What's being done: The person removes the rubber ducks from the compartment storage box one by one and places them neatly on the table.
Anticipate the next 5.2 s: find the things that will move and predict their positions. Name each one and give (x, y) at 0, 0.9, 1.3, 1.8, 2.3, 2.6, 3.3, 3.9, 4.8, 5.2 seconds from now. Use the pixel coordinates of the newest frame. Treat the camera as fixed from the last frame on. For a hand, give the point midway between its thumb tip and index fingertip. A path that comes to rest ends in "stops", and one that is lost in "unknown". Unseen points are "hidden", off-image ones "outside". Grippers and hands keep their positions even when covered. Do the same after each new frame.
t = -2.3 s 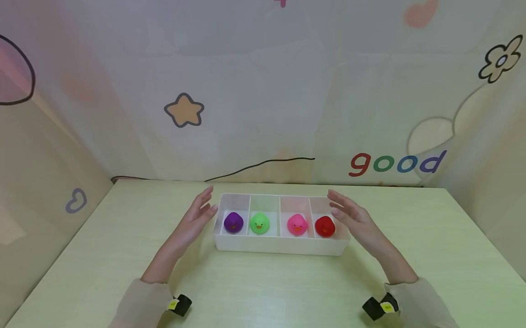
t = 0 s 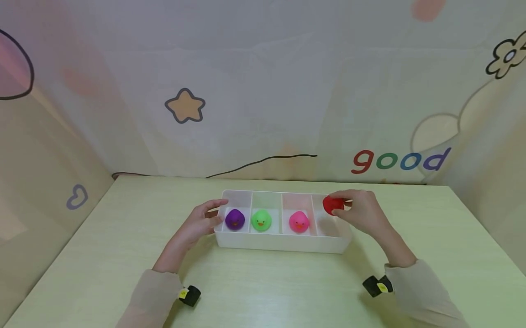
red rubber duck: (333, 205) (385, 196) (401, 199) (409, 206) stops
right hand: (330, 202) (380, 190) (396, 192) (403, 198) (405, 203) (407, 205) (400, 197) (378, 191) (327, 197) (311, 203)

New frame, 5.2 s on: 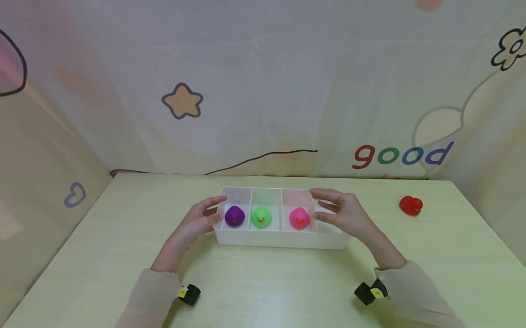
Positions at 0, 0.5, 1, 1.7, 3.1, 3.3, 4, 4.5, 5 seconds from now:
pink rubber duck: (299, 218) (299, 218) (296, 218) (292, 219) (310, 201) (316, 200) (338, 200) (355, 201) (358, 206)
right hand: (311, 200) (298, 206) (293, 212) (295, 215) (311, 197) (317, 195) (338, 193) (353, 192) (363, 199)

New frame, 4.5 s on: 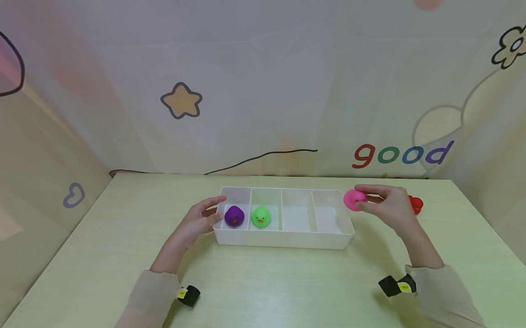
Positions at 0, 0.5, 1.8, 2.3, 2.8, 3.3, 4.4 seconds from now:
pink rubber duck: (355, 200) (358, 205) (386, 226) (381, 228) (378, 228) (376, 230) (411, 220)
right hand: (353, 192) (363, 199) (383, 210) (381, 226) (377, 226) (373, 220) (406, 215)

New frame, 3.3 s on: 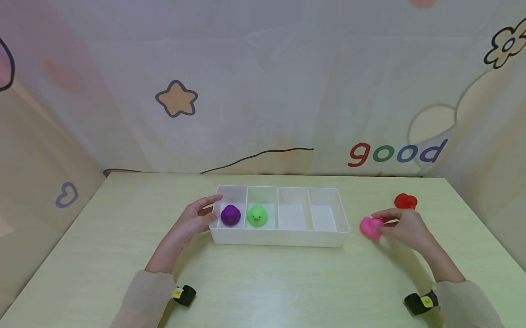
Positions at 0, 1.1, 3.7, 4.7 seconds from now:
pink rubber duck: (372, 228) (406, 218) (426, 205) (426, 205)
right hand: (369, 218) (401, 213) (420, 191) (379, 186)

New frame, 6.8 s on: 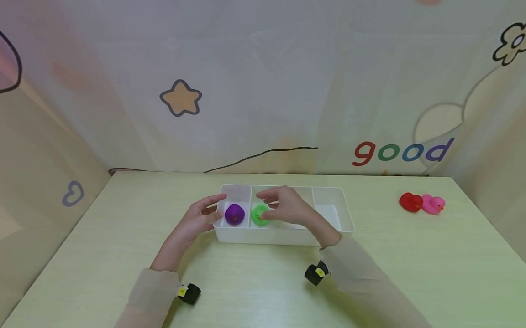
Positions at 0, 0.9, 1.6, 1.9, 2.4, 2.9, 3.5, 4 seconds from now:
green rubber duck: (261, 215) (257, 216) (258, 215) (262, 208) (275, 205) (301, 200) (336, 200) (366, 200)
right hand: (262, 204) (269, 213) (266, 213) (263, 203) (277, 201) (303, 198) (336, 196) (365, 195)

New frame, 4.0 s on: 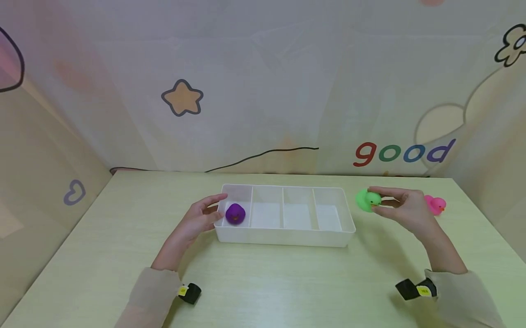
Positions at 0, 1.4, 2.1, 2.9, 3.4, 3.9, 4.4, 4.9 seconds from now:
green rubber duck: (367, 200) (420, 218) (423, 222) stops
right hand: (366, 195) (411, 212) (415, 216) (412, 203) (381, 198) (346, 198) (314, 201) (287, 205)

